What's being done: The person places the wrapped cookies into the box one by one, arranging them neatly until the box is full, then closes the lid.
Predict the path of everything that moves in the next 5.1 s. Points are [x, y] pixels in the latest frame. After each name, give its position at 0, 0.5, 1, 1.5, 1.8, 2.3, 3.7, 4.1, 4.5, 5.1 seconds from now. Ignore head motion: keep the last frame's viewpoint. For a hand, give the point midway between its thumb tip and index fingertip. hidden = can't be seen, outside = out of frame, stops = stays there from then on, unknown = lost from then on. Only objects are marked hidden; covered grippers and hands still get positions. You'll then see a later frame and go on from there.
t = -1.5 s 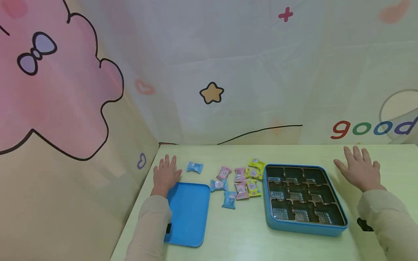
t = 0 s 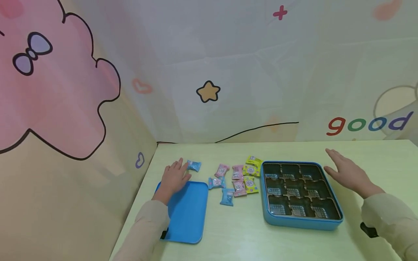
blue wrapped cookie: [217, 183] [217, 183] [217, 183] [217, 183] [217, 183] [217, 183] [217, 182] [219, 180] [225, 178] [236, 177]
left hand: [193, 166] [198, 169] [205, 172] [213, 177] [216, 178] [217, 180] [217, 179] [219, 177] [224, 176] [234, 174]
right hand: [318, 156] [318, 163] [318, 167] [319, 172] stops

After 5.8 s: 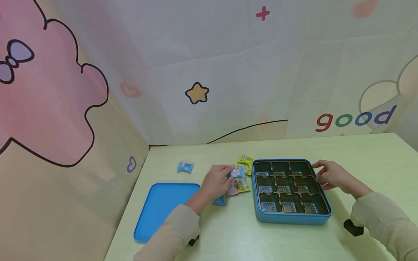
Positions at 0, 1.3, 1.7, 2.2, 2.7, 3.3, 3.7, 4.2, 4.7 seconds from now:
blue wrapped cookie: [236, 173] [256, 168] [259, 168] [262, 169] [263, 169] [264, 169] [263, 173] stops
left hand: [235, 170] [252, 164] [254, 163] [257, 164] [259, 164] stops

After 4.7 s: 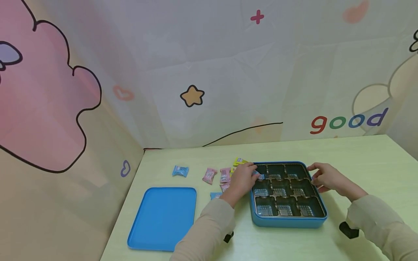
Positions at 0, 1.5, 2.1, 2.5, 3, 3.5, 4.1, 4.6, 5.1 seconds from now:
blue wrapped cookie: [215, 196] [215, 196] [215, 196] [215, 196] [215, 196] [215, 196] [215, 196] [215, 196] [217, 206]
left hand: [257, 167] [250, 170] [247, 176] [243, 178] [238, 182] [233, 187] [226, 194] [224, 198] [223, 198]

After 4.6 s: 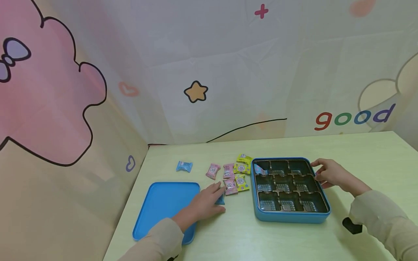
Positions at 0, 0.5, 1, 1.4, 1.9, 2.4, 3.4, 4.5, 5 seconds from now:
blue wrapped cookie: [221, 199] [221, 199] [221, 197] [222, 197] [226, 205] [226, 205] [226, 204] [227, 195] [231, 190]

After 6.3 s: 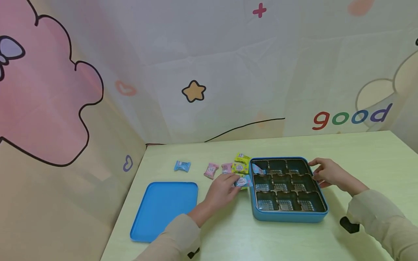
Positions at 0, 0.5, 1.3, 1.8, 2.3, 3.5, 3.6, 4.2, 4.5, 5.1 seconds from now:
blue wrapped cookie: [244, 182] [248, 180] [255, 179] [258, 179] [264, 177] [271, 173] [272, 173] [272, 171] [273, 169] [276, 168]
left hand: [240, 179] [244, 177] [251, 175] [254, 175] [260, 173] [267, 169] [267, 169] [267, 166] [268, 164] [271, 163]

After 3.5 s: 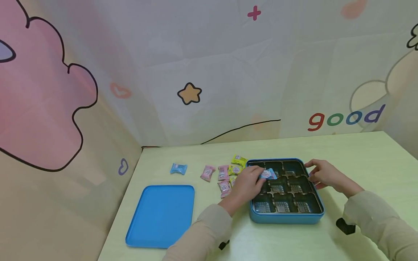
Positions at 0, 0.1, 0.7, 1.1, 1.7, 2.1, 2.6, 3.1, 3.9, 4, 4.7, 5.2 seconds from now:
blue wrapped cookie: [268, 175] [269, 174] [268, 172] [270, 171] [272, 169] [273, 170] [275, 170] [276, 171] [275, 174] stops
left hand: [263, 170] [264, 170] [263, 167] [264, 166] [267, 165] [268, 165] [271, 165] [271, 166] [274, 165] [274, 165] [275, 167] [270, 167]

